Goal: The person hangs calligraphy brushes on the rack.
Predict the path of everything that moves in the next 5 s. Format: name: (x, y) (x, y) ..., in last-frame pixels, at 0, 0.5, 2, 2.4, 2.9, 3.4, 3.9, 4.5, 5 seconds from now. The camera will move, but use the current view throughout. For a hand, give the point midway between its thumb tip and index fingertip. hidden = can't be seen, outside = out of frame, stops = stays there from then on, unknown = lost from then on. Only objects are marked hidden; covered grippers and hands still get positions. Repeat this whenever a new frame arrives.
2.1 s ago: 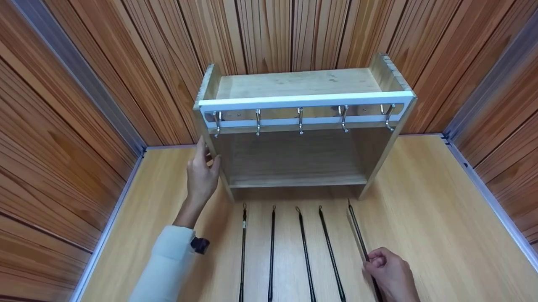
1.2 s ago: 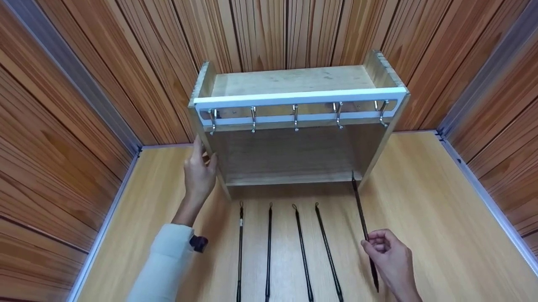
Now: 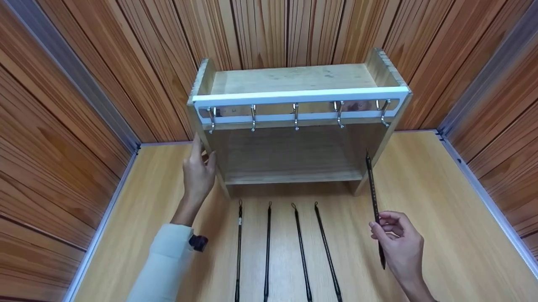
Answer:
dark brown calligraphy brush: (376, 212) (383, 203) (390, 189) (387, 186) (390, 186) (391, 188) (389, 187) (380, 181) (374, 174)
right hand: (378, 220) (386, 213) (393, 199) (391, 196) (393, 199) (395, 199) (393, 197) (383, 191) (375, 189)

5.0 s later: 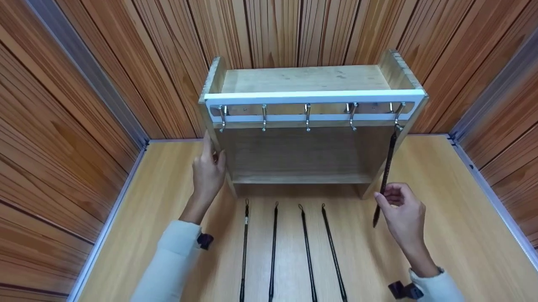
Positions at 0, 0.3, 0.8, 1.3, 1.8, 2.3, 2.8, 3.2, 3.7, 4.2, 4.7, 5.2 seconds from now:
dark brown calligraphy brush: (385, 178) (381, 173) (376, 161) stops
right hand: (385, 193) (381, 188) (375, 193) (382, 204) (368, 219) (368, 228) (367, 236) (367, 245) (362, 249) (354, 254) (344, 259) (335, 260)

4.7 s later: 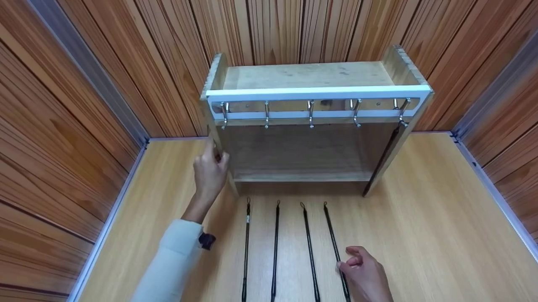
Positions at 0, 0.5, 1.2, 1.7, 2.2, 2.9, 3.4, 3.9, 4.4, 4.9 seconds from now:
black calligraphy brush: (336, 251) (336, 251) (334, 249) (339, 249) (340, 250) (348, 235) (353, 228) (357, 218) (362, 203) (363, 195)
right hand: (347, 257) (338, 259) (342, 262) (345, 259) (345, 256) (352, 243) (358, 235) (362, 225) (366, 212) (367, 206)

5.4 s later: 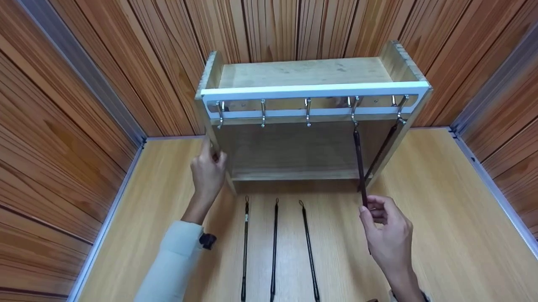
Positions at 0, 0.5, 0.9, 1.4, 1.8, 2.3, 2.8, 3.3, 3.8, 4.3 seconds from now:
black calligraphy brush: (363, 192) (365, 189) (362, 186) (358, 184) (353, 178) (347, 172) (345, 169) (340, 156) stops
right hand: (368, 204) (369, 201) (366, 197) (362, 197) (357, 194) (349, 189) (347, 187) (346, 188) (356, 195) (372, 193)

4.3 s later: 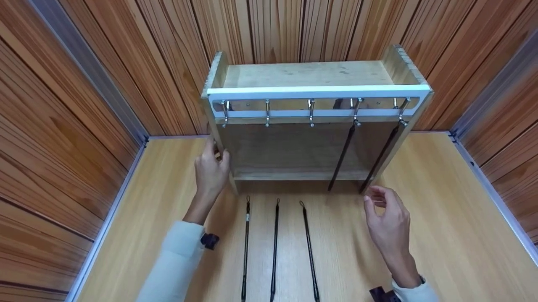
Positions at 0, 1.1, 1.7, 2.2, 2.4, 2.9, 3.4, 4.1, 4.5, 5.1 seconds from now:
left hand: (225, 142) (226, 159) (227, 180) (218, 201) (213, 209) (209, 225) (210, 241) (231, 253) (238, 255) (249, 256)
right hand: (373, 194) (398, 180) (408, 164) (412, 152) (411, 147) (405, 142) (398, 138) (396, 140) (393, 145) (393, 144)

